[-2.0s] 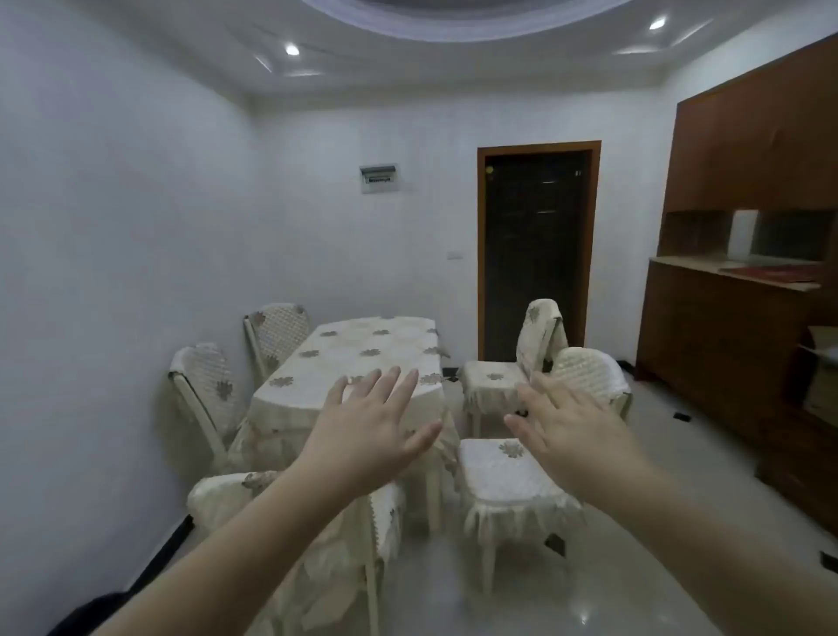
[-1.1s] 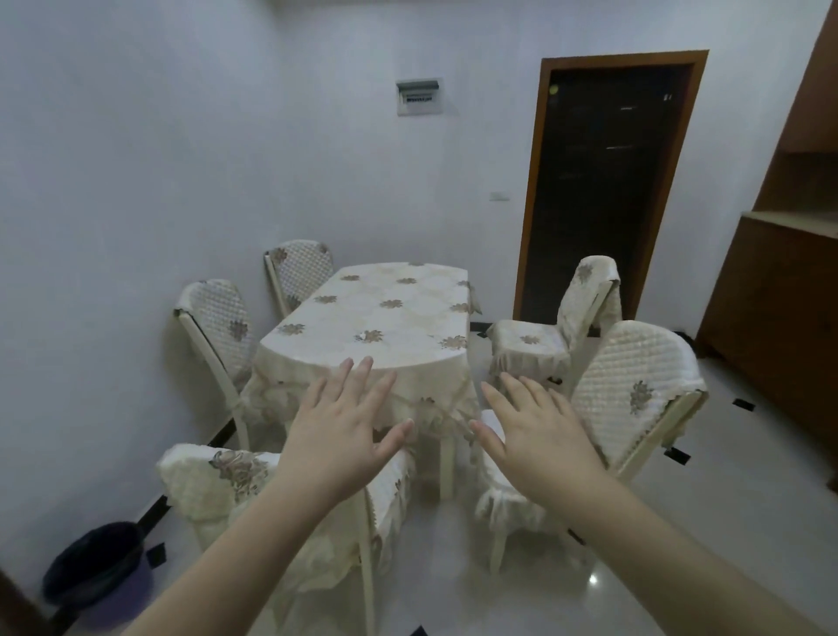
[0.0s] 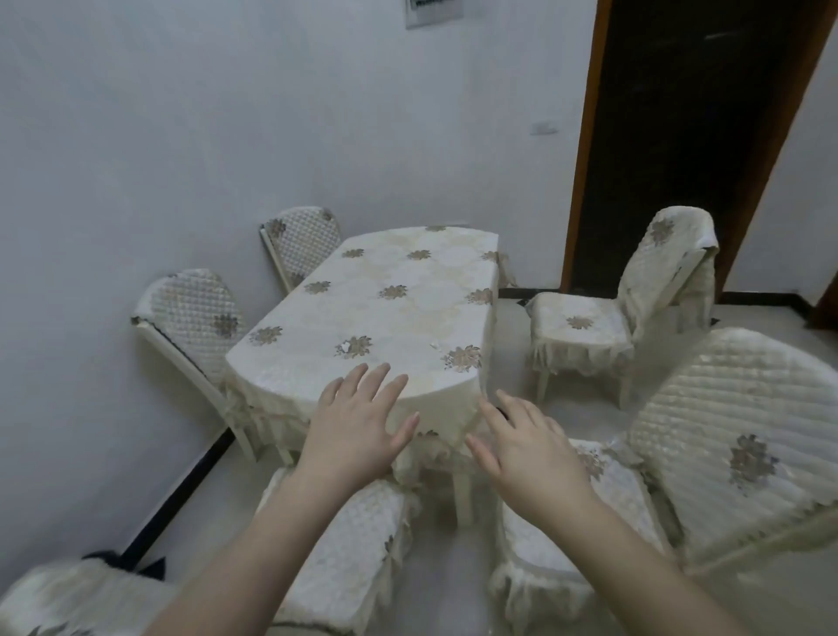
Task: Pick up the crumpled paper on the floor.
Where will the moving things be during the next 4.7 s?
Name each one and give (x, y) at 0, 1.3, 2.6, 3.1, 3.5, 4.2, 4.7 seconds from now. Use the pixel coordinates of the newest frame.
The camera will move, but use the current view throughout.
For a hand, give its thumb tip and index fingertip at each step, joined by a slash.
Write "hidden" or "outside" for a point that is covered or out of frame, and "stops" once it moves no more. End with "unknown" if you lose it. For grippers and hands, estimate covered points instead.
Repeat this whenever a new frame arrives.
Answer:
small crumpled white paper: (343, 348) (343, 348) hidden (348, 365) (328, 393) (395, 412) (607, 527)
elongated crumpled white paper: (440, 348) hidden hidden (413, 347) (392, 371) (491, 417) (820, 618)
left hand: (411, 415)/(394, 387) (353, 340)/(348, 329) (349, 354)/(351, 354) (352, 361)/(357, 361) (330, 383)/(330, 385) (405, 397)/(396, 405) (620, 492)/(621, 495)
right hand: (469, 434)/(480, 402) (390, 335)/(394, 318) (439, 349)/(432, 346) (414, 346)/(408, 345) (380, 362)/(386, 366) (483, 396)/(485, 398) (834, 581)/(812, 574)

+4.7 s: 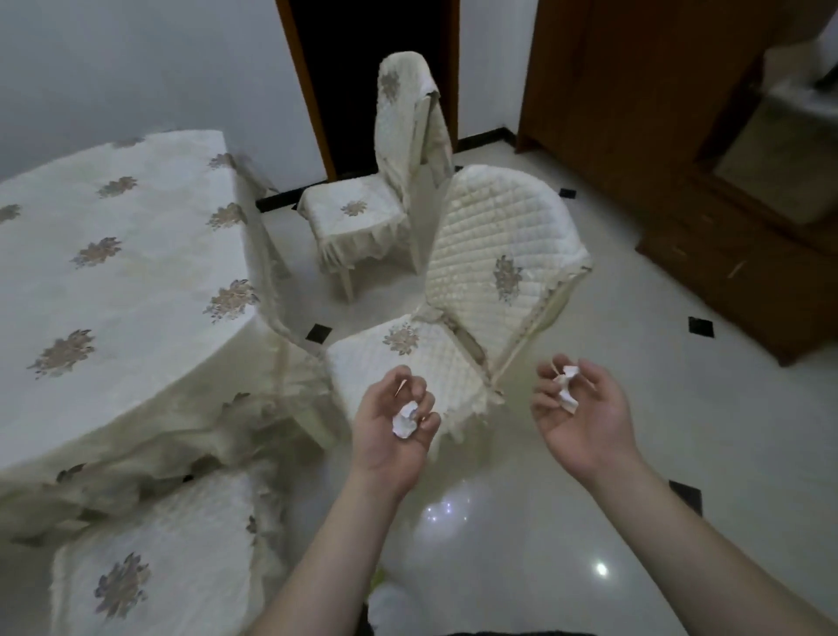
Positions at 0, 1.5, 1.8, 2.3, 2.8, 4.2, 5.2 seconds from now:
small crumpled white paper: (406, 420) (670, 203) (706, 159) (639, 116) (589, 78) (475, 23) (421, 6)
elongated crumpled white paper: (567, 389) (777, 245) (805, 188) (712, 120) (640, 88) (514, 21) (440, 5)
left hand: (408, 377)/(408, 380) (675, 196)/(666, 197) (707, 156)/(701, 158) (636, 117)/(639, 114) (586, 77)/(587, 77) (471, 21)/(472, 20) (414, 3)/(414, 2)
right hand: (569, 362)/(555, 362) (773, 224)/(775, 221) (797, 171)/(798, 168) (703, 103)/(701, 110) (629, 78)/(629, 78) (505, 13)/(503, 19) outside/(432, 3)

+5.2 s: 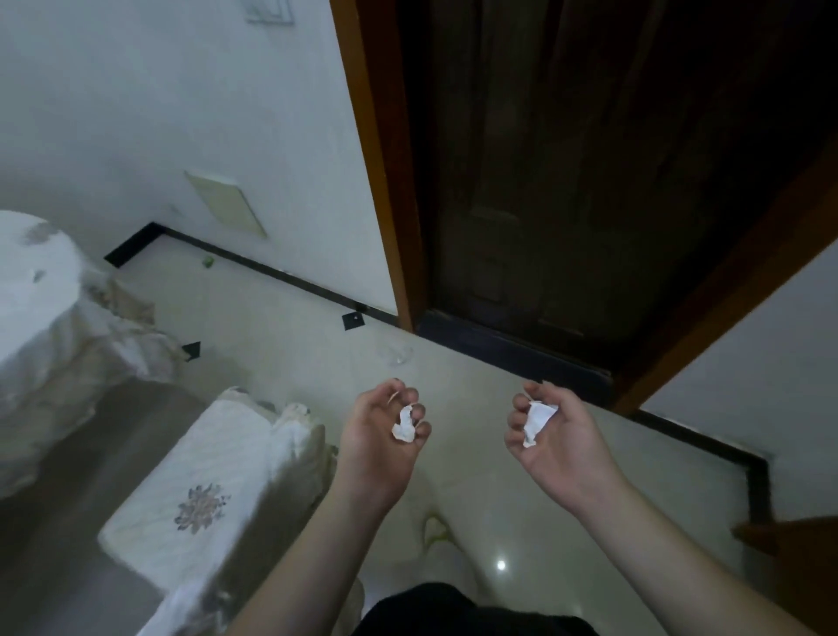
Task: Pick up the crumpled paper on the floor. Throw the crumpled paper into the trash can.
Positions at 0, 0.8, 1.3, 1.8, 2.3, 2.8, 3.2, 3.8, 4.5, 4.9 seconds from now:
small crumpled white paper: (405, 425) (351, 296) (347, 236) (298, 257) (314, 282) (337, 328) (333, 349) (335, 318) (276, 245) (241, 210)
elongated crumpled white paper: (537, 421) (417, 249) (399, 209) (358, 228) (355, 270) hidden hidden hidden hidden (258, 181)
clear plastic wrap: (398, 354) (398, 354) (398, 354) (398, 354) (398, 354) (398, 354) (389, 358) (367, 308) (287, 214) (249, 168)
left hand: (403, 390)/(405, 389) (340, 276)/(345, 276) (338, 226)/(342, 223) (292, 247)/(293, 248) (309, 274)/(310, 272) (332, 320)/(333, 318) (328, 341)/(330, 338) (328, 309)/(329, 309) (275, 243)/(262, 237) (239, 202)/(223, 204)
right hand: (528, 388)/(523, 390) (404, 233)/(400, 238) (384, 203)/(383, 205) (345, 226)/(345, 228) (343, 275)/(346, 276) (380, 349)/(369, 334) (393, 357)/(386, 353) (362, 301)/(359, 300) (285, 222)/(283, 215) (250, 183)/(241, 180)

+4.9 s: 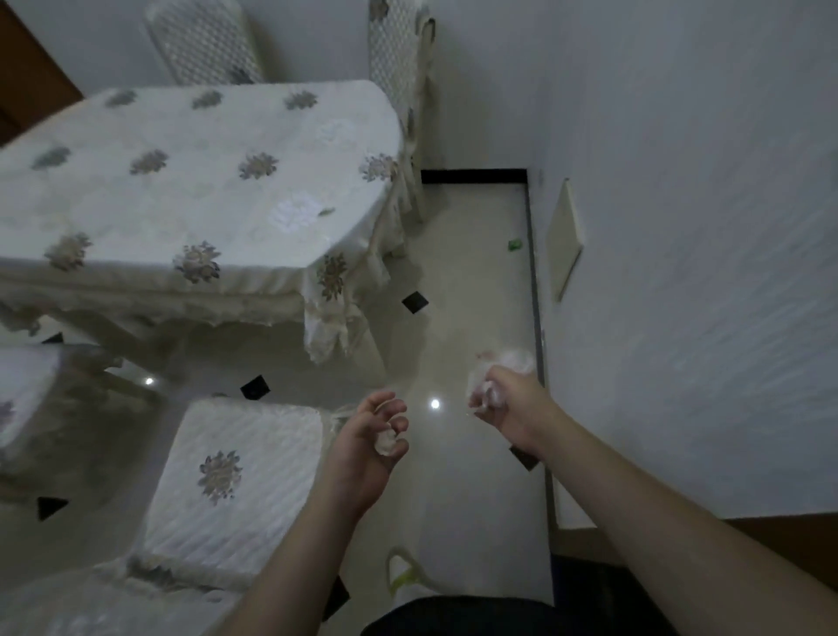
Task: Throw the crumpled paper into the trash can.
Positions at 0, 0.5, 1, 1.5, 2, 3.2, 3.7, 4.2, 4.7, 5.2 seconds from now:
small crumpled white paper: (388, 441) (274, 367) (297, 283) (305, 207) hidden (405, 128) (460, 83) (485, 82) (504, 127) hidden
elongated crumpled white paper: (491, 393) (393, 309) (398, 230) (402, 175) hidden hidden hidden hidden hidden hidden
clear plastic wrap: (503, 366) (395, 293) (405, 216) (404, 162) (379, 151) (473, 101) (525, 91) (536, 79) (535, 122) (527, 194)
left hand: (395, 434)/(393, 398) (275, 356)/(275, 329) (298, 269)/(297, 258) (316, 188)/(304, 188) (312, 195)/(315, 195) (410, 115)/(404, 120) (470, 70)/(470, 74) (493, 77)/(491, 75) (512, 128)/(509, 127) (504, 209)/(507, 201)
right hand: (481, 382)/(472, 371) (391, 265)/(379, 280) (372, 208)/(387, 218) (386, 155)/(379, 155) (384, 115)/(373, 148) (463, 94)/(468, 87) (529, 68)/(526, 78) (548, 60)/(539, 66) (540, 111)/(536, 113) (532, 185)/(527, 190)

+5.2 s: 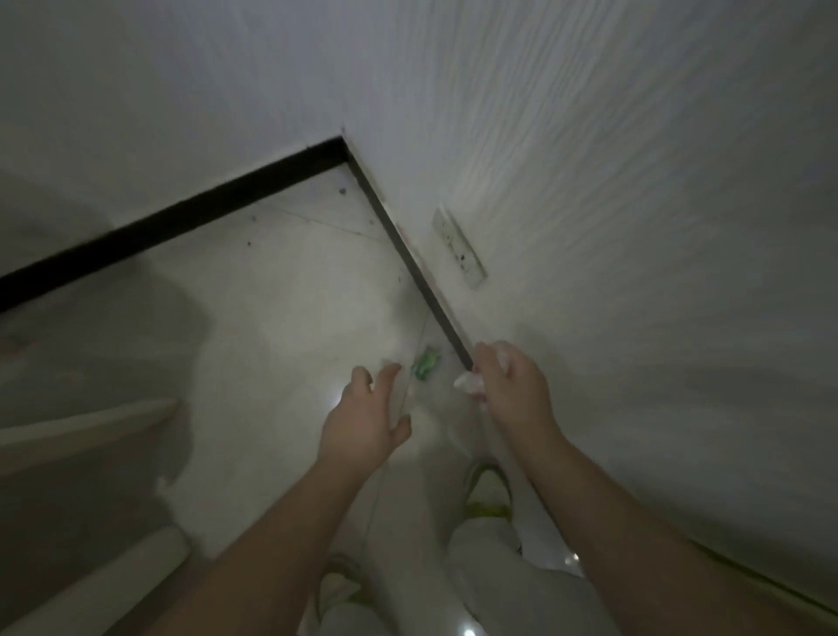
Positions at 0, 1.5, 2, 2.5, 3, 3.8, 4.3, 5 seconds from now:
clear plastic wrap: (477, 378) (422, 493) hidden hidden hidden hidden hidden hidden
crumpled green wrapper: (426, 363) (314, 462) hidden hidden hidden hidden hidden hidden
left hand: (409, 414)/(394, 362) (335, 472)/(324, 480) unknown
right hand: (484, 344)/(480, 376) (430, 442)/(425, 487) unknown

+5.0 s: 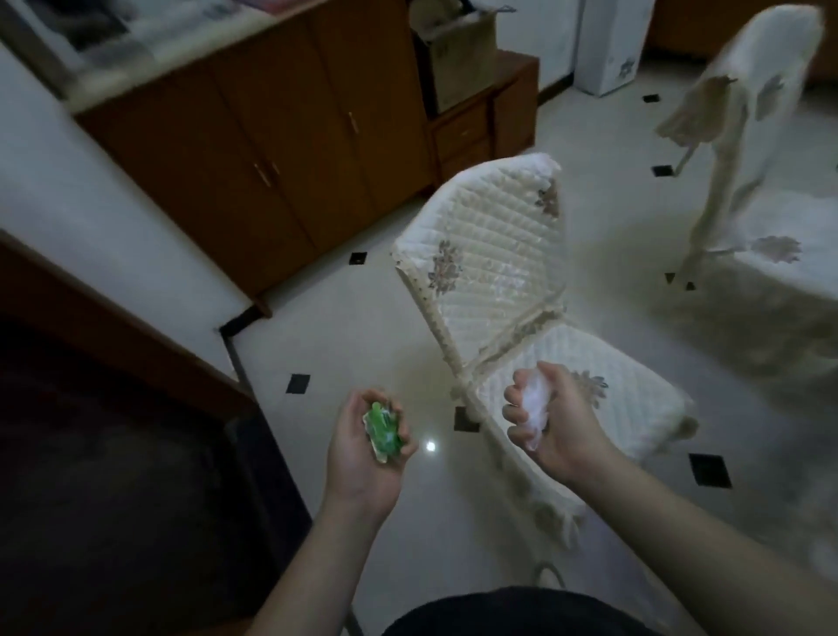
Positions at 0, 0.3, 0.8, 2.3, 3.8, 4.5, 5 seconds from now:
small crumpled white paper: (371, 439) (282, 414) (191, 334) (296, 120) outside outside outside
clear plastic wrap: (536, 407) (417, 355) (273, 291) (353, 115) outside outside outside
crumpled green wrapper: (382, 430) (287, 398) (197, 324) (303, 116) outside outside outside
left hand: (372, 392)/(387, 402) (274, 367)/(285, 372) (196, 304)/(198, 306) (309, 106)/(311, 106) outside outside outside
right hand: (531, 368)/(524, 385) (410, 325)/(404, 336) (271, 267)/(262, 277) (364, 100)/(351, 105) outside outside outside

